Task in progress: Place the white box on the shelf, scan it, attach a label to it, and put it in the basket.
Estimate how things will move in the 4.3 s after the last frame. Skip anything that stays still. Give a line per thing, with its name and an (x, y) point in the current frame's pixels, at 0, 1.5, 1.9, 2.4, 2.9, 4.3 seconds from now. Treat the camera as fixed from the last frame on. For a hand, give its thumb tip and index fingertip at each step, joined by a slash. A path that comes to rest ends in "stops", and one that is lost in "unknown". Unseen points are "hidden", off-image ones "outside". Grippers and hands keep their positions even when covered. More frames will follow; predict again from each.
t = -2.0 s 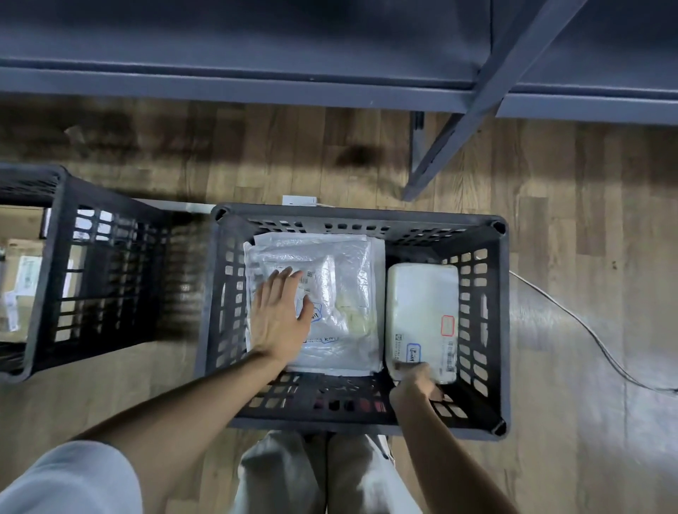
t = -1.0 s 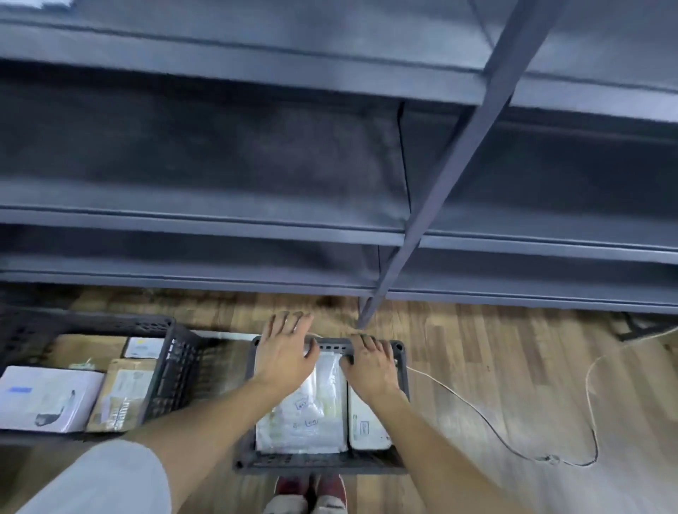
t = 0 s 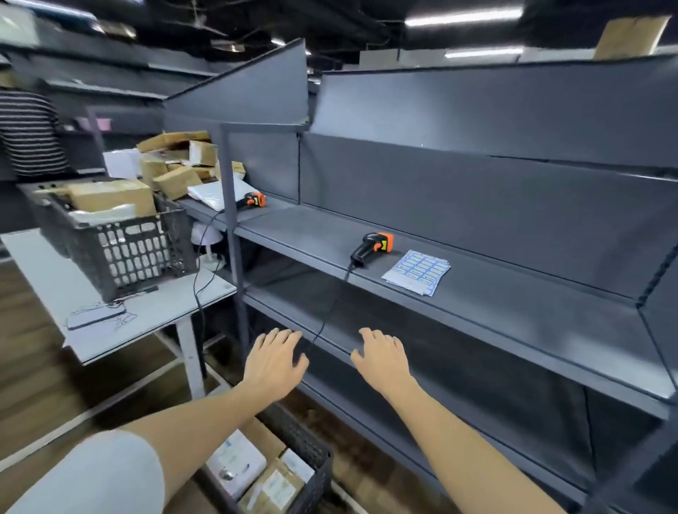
left hand: (304, 349)/(301, 326) (268, 265)/(274, 254) (264, 271)/(273, 265) (249, 317)/(259, 312) (243, 379)/(250, 377) (232, 434)/(227, 418)
right hand: (357, 347)/(362, 331) (289, 267)/(303, 258) (283, 277)/(296, 271) (261, 339)/(275, 335) (250, 403)/(262, 401) (255, 455)/(268, 459)

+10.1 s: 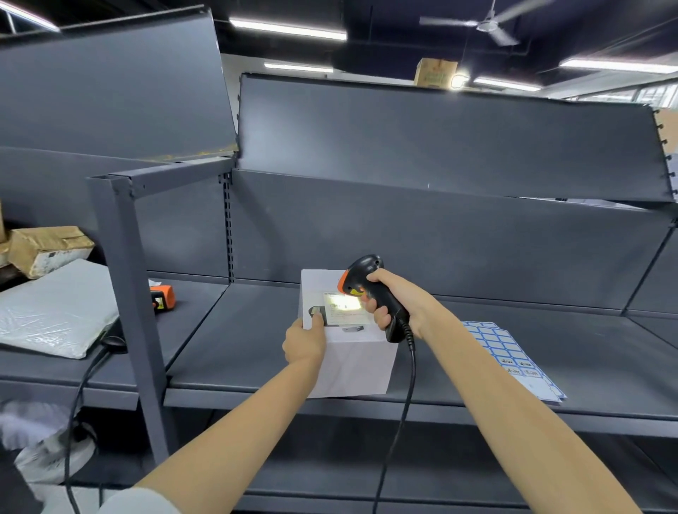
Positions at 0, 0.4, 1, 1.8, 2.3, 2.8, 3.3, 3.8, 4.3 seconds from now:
white ZTE box: (345, 334) (346, 334) (347, 331) (355, 329) (360, 330) (362, 332) (354, 354) stops
black and orange barcode scanner: (373, 290) (374, 292) (431, 301) (437, 335) (451, 349) stops
sheet of blue-bordered labels: (511, 360) (511, 360) (511, 360) (511, 360) (503, 359) (519, 360) (478, 291) (375, 276) (350, 309)
small blue-bordered label sticker: hidden hidden hidden hidden hidden (541, 368) (499, 306) (400, 289) (373, 302)
left hand: (315, 310)/(312, 322) (314, 309)/(316, 324) (314, 312)/(306, 321) (317, 311)/(317, 320) (319, 310)/(315, 321) (318, 309)/(312, 322) (316, 303)/(290, 302) (369, 298)/(360, 289) (345, 317)/(341, 299)
right hand: (364, 280)/(363, 298) (363, 280)/(361, 301) (414, 299)/(415, 308) (414, 344)/(431, 341) (518, 373)/(541, 374) (536, 388)/(544, 386) (488, 320)/(488, 309) (388, 305)/(384, 290) (371, 311)/(382, 291)

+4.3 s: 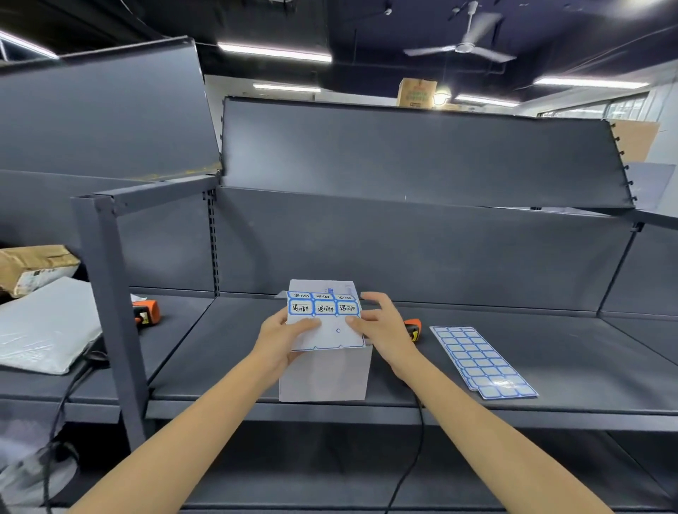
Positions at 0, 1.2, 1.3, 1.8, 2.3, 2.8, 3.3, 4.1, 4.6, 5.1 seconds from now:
sheet of blue-bordered labels: (324, 315) (310, 316) (309, 316) (312, 320) (311, 321) (310, 319) (291, 315) (269, 301) (274, 300) (313, 289)
small blue-bordered label sticker: (347, 308) (338, 317) (337, 317) (338, 321) (338, 322) (340, 307) (355, 295) (335, 318) stops
left hand: (320, 323)/(317, 306) (315, 325)/(319, 304) (313, 326)/(319, 304) (314, 330)/(320, 308) (314, 329)/(318, 308) (311, 325)/(311, 305) (292, 322)/(292, 299) (274, 311)/(271, 287) (281, 311)/(277, 287) (319, 307)/(318, 276)
right hand: (346, 316)/(356, 297) (341, 320)/(337, 316) (340, 319)/(335, 316) (340, 322)/(336, 316) (338, 327)/(337, 324) (348, 305)/(344, 309) (367, 293)/(362, 295) (338, 316)/(341, 327) (338, 310)/(346, 330) (342, 272)/(336, 280)

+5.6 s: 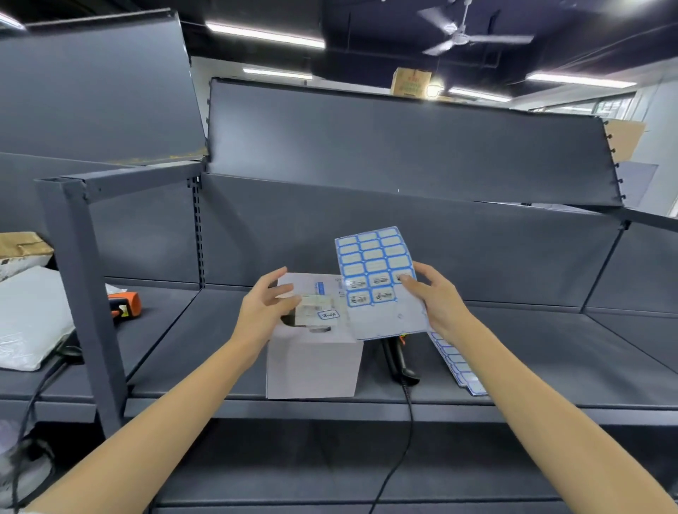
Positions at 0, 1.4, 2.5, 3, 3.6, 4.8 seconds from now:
white ZTE box: (314, 335) (326, 336) (324, 358) outside outside outside
sheet of blue-bordered labels: (379, 282) (466, 364) stops
small blue-bordered label sticker: (328, 315) (329, 315) (354, 332) (537, 457) outside outside
left hand: (299, 296)/(289, 268) (282, 303)/(272, 289) (302, 337)/(311, 334) (412, 424)/(438, 428) outside outside
right hand: (401, 279)/(400, 267) (342, 298)/(346, 292) (369, 326)/(382, 321) (533, 428)/(528, 413) outside outside

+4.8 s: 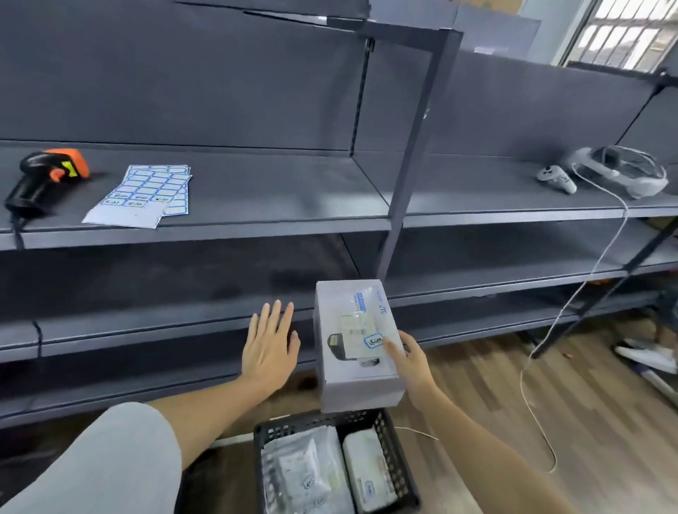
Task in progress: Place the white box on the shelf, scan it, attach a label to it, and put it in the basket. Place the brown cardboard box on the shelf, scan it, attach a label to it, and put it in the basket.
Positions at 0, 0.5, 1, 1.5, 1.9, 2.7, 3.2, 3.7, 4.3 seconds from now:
white ZTE box: (357, 342) (378, 370) (367, 415) (371, 441) (367, 455) (371, 452) (371, 452) hidden hidden
small blue-bordered label sticker: (373, 340) (395, 368) (378, 421) (383, 453) (381, 467) (387, 453) (393, 439) hidden hidden
left hand: (295, 328)/(287, 299) (321, 359)/(311, 332) (316, 414)/(309, 389) (309, 446)/(301, 431) (310, 444)/(301, 427) (309, 426)/(302, 404) (307, 363)/(299, 338) (216, 292)/(201, 260) outside
right hand: (383, 339)/(387, 333) (401, 367)/(402, 361) (384, 419)/(385, 416) (388, 447)/(390, 439) (390, 458)/(389, 449) (379, 436)/(381, 415) (337, 354)/(337, 332) (255, 277)/(255, 247) outside

